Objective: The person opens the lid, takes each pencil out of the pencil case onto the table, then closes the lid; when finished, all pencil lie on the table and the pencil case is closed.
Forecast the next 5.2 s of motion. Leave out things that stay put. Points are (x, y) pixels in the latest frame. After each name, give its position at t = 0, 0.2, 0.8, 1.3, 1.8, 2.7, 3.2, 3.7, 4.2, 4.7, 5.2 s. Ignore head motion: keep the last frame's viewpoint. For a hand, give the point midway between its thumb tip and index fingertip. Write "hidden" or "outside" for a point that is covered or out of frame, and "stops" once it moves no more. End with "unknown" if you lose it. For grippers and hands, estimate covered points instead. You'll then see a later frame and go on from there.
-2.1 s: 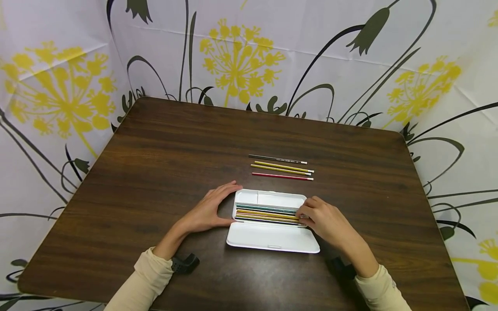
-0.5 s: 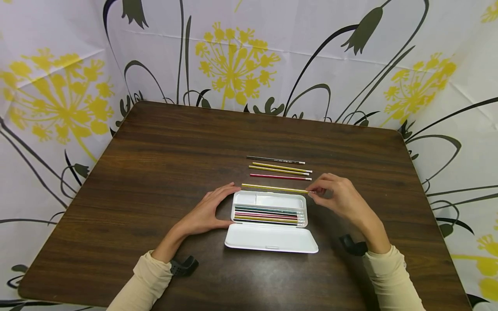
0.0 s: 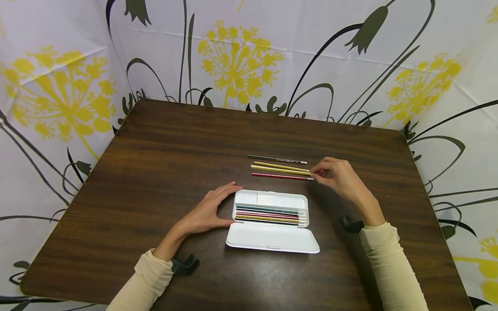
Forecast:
red pencil: (269, 215) (269, 215) (269, 215) (269, 215) (269, 215) (269, 215) (269, 216) (270, 218) (277, 194) (282, 173) (283, 155)
right hand: (302, 175) (301, 170) (298, 168) (302, 173) (300, 194) (290, 218) (289, 218) (291, 218) (298, 198) (302, 178) (300, 159)

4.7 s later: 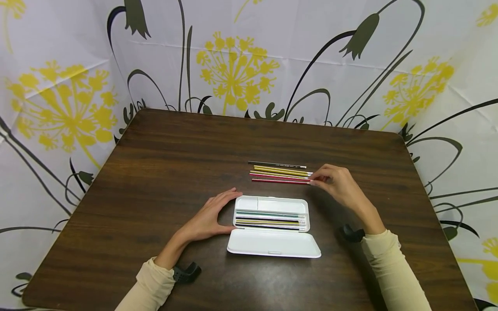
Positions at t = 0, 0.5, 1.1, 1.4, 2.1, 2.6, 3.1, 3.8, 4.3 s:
red pencil: (281, 177) (282, 159) stops
right hand: (301, 182) (299, 163) (295, 163) (295, 163) (301, 186) (294, 205) (287, 226) stops

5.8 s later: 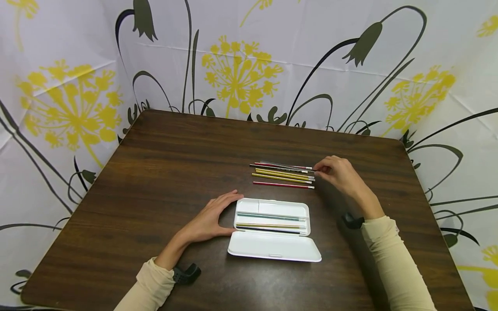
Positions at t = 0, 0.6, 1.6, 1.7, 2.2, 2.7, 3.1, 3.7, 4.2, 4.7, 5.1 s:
right hand: (304, 173) (301, 165) (296, 164) (296, 164) (294, 165) (299, 161) (300, 174) (290, 215) (290, 224) stops

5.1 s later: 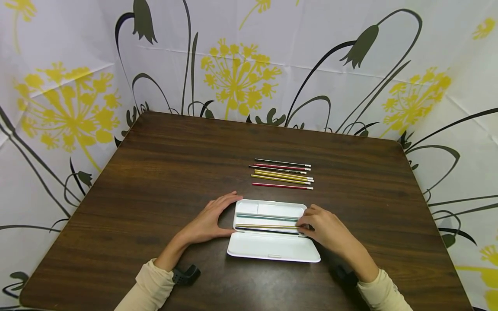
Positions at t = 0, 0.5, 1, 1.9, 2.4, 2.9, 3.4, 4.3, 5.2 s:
yellow pencil: (268, 226) (270, 225) (273, 202) (281, 177) (282, 179) stops
right hand: (287, 228) (289, 226) (295, 207) (299, 180) (299, 183) (298, 185) (299, 186) (292, 217) (287, 225)

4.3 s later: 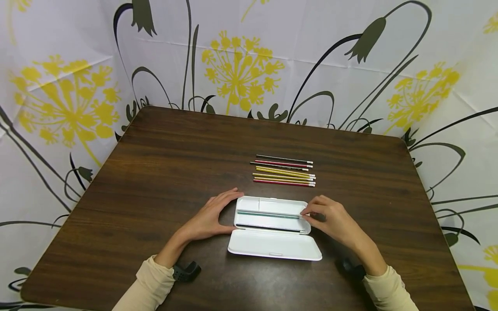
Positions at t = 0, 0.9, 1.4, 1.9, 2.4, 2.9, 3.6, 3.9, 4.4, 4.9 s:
teal pencil: (271, 214) (269, 218) (269, 223) (270, 223) (274, 212) (285, 172) (285, 151) (284, 155) stops
right hand: (294, 215) (289, 223) (288, 223) (290, 222) (296, 213) (306, 178) (301, 155) (300, 158) stops

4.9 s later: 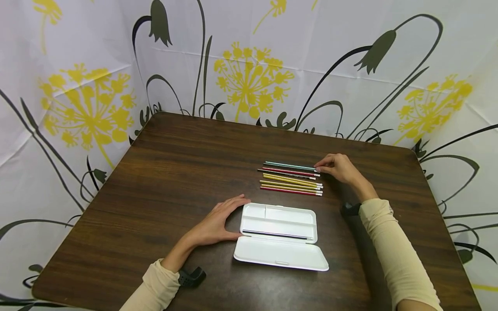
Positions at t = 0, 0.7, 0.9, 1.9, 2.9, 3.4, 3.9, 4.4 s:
dark navy pencil: (277, 234) (277, 234) (277, 234) (275, 233) (275, 233) (276, 231) (286, 217) (293, 163)
right hand: (306, 168) (312, 196) (304, 221) (293, 242) (291, 234) (293, 232) (302, 218) (306, 170)

